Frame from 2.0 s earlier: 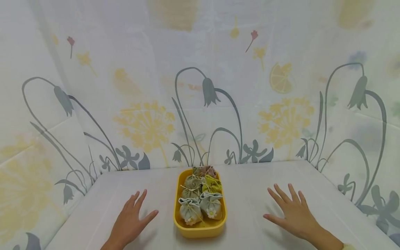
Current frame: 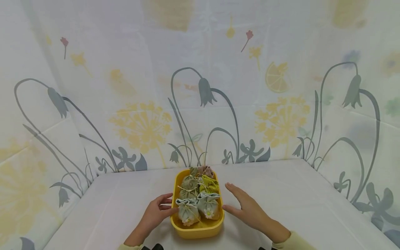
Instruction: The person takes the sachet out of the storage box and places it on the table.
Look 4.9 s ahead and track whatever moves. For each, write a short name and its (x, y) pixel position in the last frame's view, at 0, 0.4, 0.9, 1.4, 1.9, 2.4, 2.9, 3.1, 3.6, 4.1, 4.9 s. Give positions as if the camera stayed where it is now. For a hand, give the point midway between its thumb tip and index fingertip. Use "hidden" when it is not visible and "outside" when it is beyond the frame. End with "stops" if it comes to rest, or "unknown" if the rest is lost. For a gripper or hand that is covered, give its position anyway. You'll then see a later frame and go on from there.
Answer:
pale blue-green drawstring sachet: (209, 206) (209, 206) (208, 207) (208, 205) (208, 204) (211, 201) (229, 196) (236, 193) (244, 186) (247, 179) (246, 181)
right hand: (225, 193) (216, 194) (208, 197) (209, 192) (211, 187) (216, 184) (234, 177) (240, 175) (249, 169) (252, 165) (250, 168)

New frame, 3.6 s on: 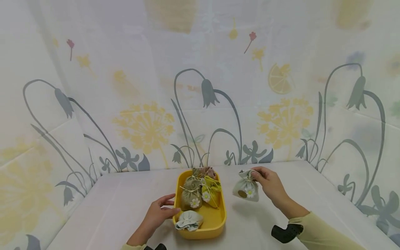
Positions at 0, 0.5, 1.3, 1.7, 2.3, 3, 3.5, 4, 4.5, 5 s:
pale blue-green drawstring sachet: (246, 187) (249, 181) (248, 182) (248, 182) (250, 179) stops
right hand: (252, 170) (255, 166) (253, 169) (258, 171) (261, 179) (245, 190) (231, 192) (222, 183) (214, 183) (215, 182)

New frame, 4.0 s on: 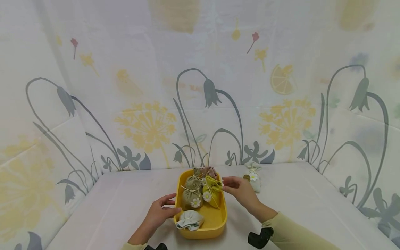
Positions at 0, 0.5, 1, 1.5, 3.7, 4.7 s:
yellow-green drawstring sachet: (212, 192) (212, 192) (211, 192) (212, 192) (271, 187) (270, 186)
right hand: (223, 183) (215, 183) (216, 182) (217, 178) (277, 171) (277, 173)

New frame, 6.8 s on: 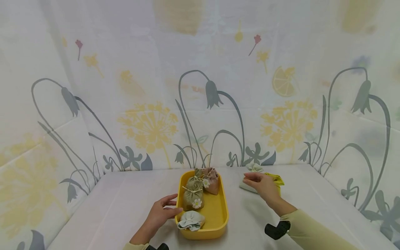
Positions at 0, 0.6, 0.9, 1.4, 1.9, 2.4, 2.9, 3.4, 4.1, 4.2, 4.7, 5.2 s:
dusty pink drawstring sachet: (211, 182) (211, 182) (211, 182) (211, 182) (211, 182) (212, 182) (214, 184) (223, 185) (242, 189) (244, 190) (249, 191) (249, 191)
right hand: (244, 176) (228, 171) (222, 169) (215, 170) (213, 173) (216, 171) (218, 170) (229, 170) (248, 174) (250, 175) (255, 179) (256, 177)

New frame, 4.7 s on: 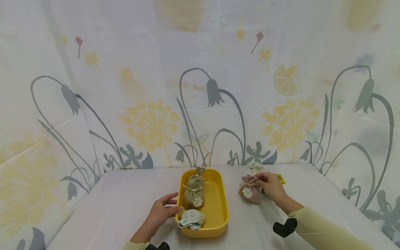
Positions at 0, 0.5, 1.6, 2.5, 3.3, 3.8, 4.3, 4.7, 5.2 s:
right hand: (256, 178) (257, 177) (257, 192) (236, 207) (210, 214) (198, 218) (190, 223) (192, 217) (198, 204)

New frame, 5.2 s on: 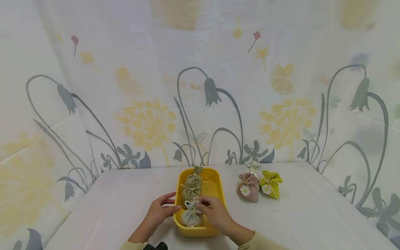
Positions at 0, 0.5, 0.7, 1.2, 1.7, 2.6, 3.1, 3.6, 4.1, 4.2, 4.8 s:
pale blue-green drawstring sachet: (192, 215) (197, 212) (201, 210) (222, 204) (249, 204) (269, 198) stops
right hand: (196, 203) (202, 196) (206, 193) (228, 187) (256, 187) (278, 185) (277, 184) (280, 183) (271, 184) (269, 185) (249, 185)

